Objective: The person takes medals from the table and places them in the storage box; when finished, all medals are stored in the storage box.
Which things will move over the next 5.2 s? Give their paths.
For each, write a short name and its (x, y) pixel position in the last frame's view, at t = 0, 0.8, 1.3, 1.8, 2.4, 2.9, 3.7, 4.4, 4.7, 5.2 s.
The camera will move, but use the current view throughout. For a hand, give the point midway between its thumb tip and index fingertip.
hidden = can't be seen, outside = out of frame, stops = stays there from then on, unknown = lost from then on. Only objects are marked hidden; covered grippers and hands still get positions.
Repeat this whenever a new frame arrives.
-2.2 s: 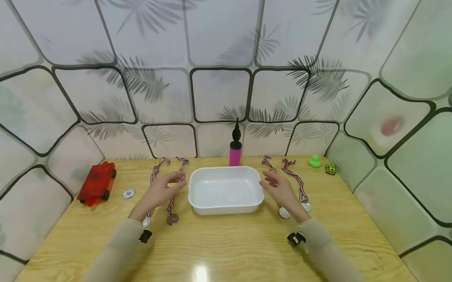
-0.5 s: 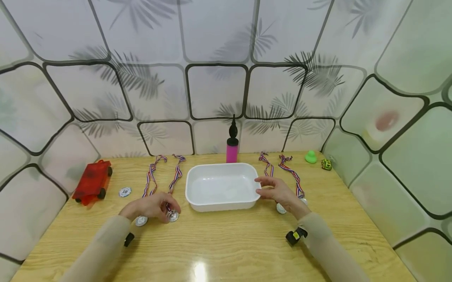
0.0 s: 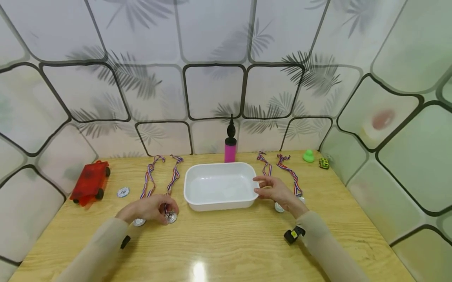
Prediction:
silver medal with striped ribbon: (172, 217) (173, 201) (172, 177) (167, 156) (164, 128) (171, 110) (205, 120) (209, 136) (207, 143) (207, 161)
left hand: (173, 218) (174, 199) (172, 174) (168, 153) (165, 128) (172, 110) (205, 121) (210, 136) (208, 144) (207, 162)

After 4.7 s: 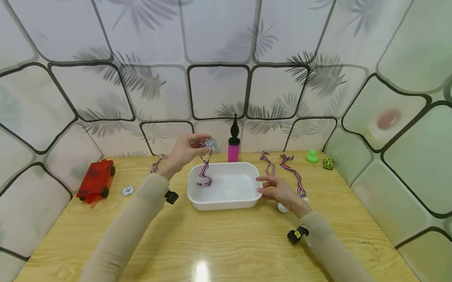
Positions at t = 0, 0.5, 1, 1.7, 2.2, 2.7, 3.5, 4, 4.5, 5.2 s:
silver medal with striped ribbon: (211, 143) (211, 162) (209, 178) (211, 188) stops
left hand: (212, 145) (211, 163) (209, 176) (210, 183) (211, 182) (210, 177) (188, 168) (175, 174) (160, 181) (149, 201)

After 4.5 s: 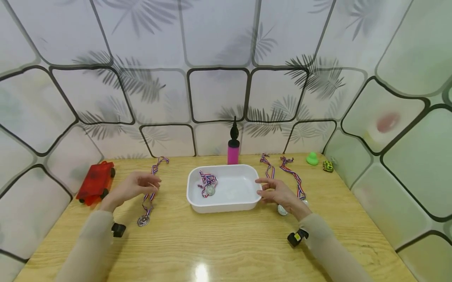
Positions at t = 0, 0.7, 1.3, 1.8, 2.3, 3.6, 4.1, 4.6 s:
silver medal with striped ribbon: (143, 222) (143, 222) (143, 222) (144, 222) (144, 218) (161, 184) (167, 166) (169, 142)
left hand: (159, 185) (149, 205) (146, 219) (146, 220) (147, 217) (165, 181) (169, 165) (170, 141)

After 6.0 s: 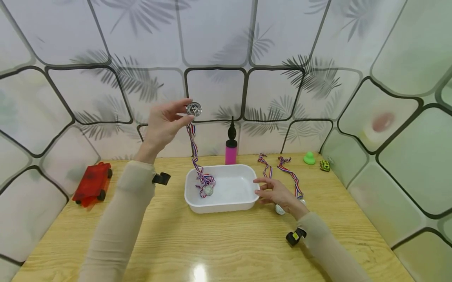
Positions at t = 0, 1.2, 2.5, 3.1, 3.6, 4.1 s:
silver medal with striped ribbon: (194, 109) (218, 158) (221, 182) (221, 187) stops
left hand: (193, 110) (218, 159) (219, 182) (220, 187) (220, 188) (219, 184)

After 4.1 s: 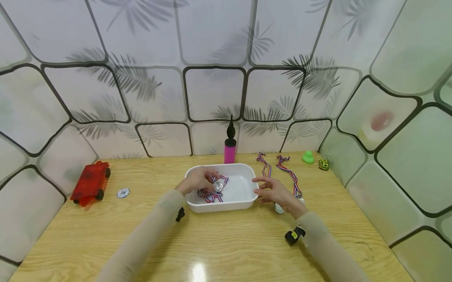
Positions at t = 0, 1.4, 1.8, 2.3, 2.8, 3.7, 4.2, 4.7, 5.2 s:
silver medal with striped ribbon: (301, 201) (301, 201) (301, 201) (301, 201) (301, 201) (300, 203) (301, 194) (299, 173) (297, 155)
left hand: (217, 184) (190, 181) (188, 184) stops
right hand: (254, 185) (270, 188) (288, 187) (299, 191) (298, 197) (297, 204) (296, 195) (296, 172) (296, 155)

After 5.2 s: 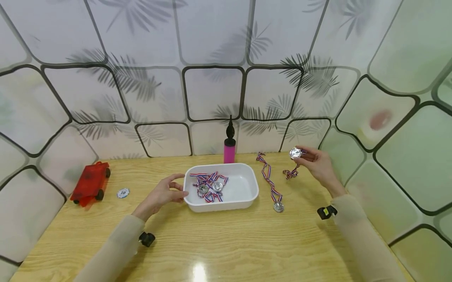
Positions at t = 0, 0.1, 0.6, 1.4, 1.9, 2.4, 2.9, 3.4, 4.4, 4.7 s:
silver medal with striped ribbon: (295, 153) (294, 151) (286, 144) (273, 130) (256, 128) (240, 143) (235, 158) (232, 167) (226, 185) (226, 190)
right hand: (295, 153) (294, 152) (286, 144) (274, 131) (257, 130) (240, 145) (234, 159) (232, 169) (226, 186) (226, 189)

